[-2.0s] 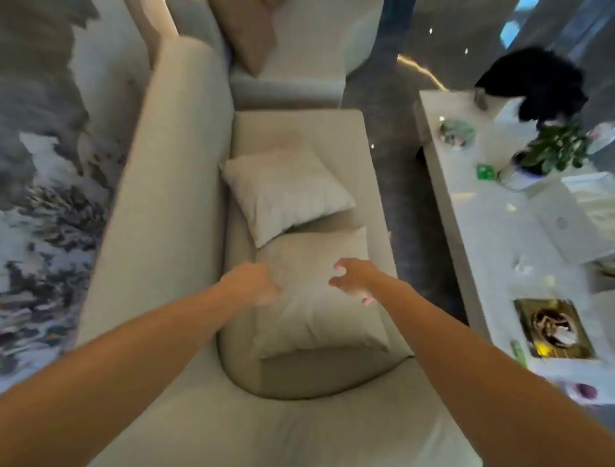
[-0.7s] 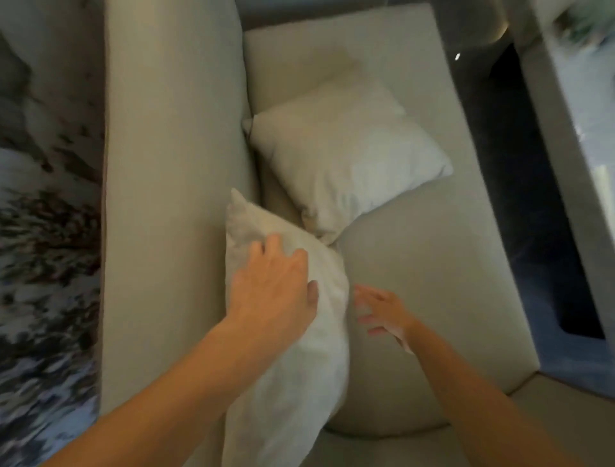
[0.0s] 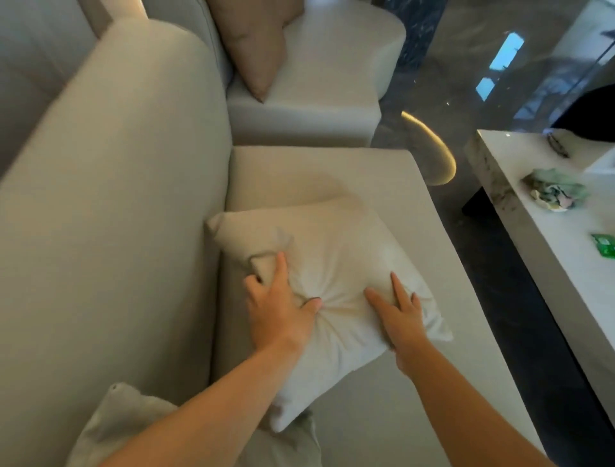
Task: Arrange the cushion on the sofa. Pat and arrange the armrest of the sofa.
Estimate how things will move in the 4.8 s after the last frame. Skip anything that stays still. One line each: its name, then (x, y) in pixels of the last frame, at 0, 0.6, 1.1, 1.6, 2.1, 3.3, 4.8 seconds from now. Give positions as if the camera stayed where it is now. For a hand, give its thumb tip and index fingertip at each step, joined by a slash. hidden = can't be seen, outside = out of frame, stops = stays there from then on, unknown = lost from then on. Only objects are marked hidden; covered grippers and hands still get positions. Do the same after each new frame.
beige square cushion: (192, 438) (192, 438) outside outside stops
beige square cushion: (327, 289) (191, 199) (96, 195) stops
beige curved sofa: (336, 395) (336, 395) (336, 395) (336, 395) outside (298, 382) outside
left hand: (322, 297)/(284, 250) (176, 240)/(188, 187) outside unknown
right hand: (367, 287)/(393, 270) (248, 285)/(244, 297) outside unknown

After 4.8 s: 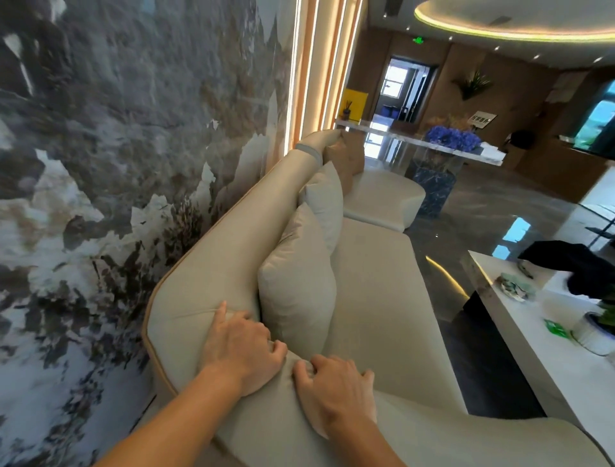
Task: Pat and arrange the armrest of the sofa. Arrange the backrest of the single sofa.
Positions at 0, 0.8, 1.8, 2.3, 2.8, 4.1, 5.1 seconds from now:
beige curved sofa: (346, 323) (335, 303) (332, 298) (330, 303) hidden hidden hidden
left hand: (283, 338)/(264, 340) (270, 293)/(258, 302) (266, 295)/(256, 299) (255, 287)/(251, 289) outside unknown
right hand: (303, 358)/(309, 379) (284, 308)/(291, 328) (279, 309)/(287, 324) (282, 323)/(294, 320) outside unknown

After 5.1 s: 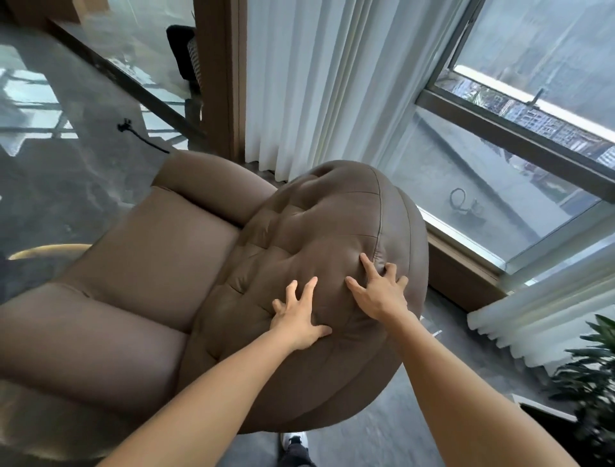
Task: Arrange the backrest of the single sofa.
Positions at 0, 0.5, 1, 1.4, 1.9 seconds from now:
brown leather armchair: (240, 289) (198, 329) (198, 339) (186, 337) (160, 342)
left hand: (328, 329)/(314, 276) (195, 403)/(200, 350) (59, 400)/(84, 364) (71, 384)/(62, 361) (55, 385)/(55, 351)
right hand: (347, 275)/(361, 254) (248, 361)/(281, 336) (125, 432)/(138, 389) (139, 406)/(148, 352) (138, 396)/(153, 348)

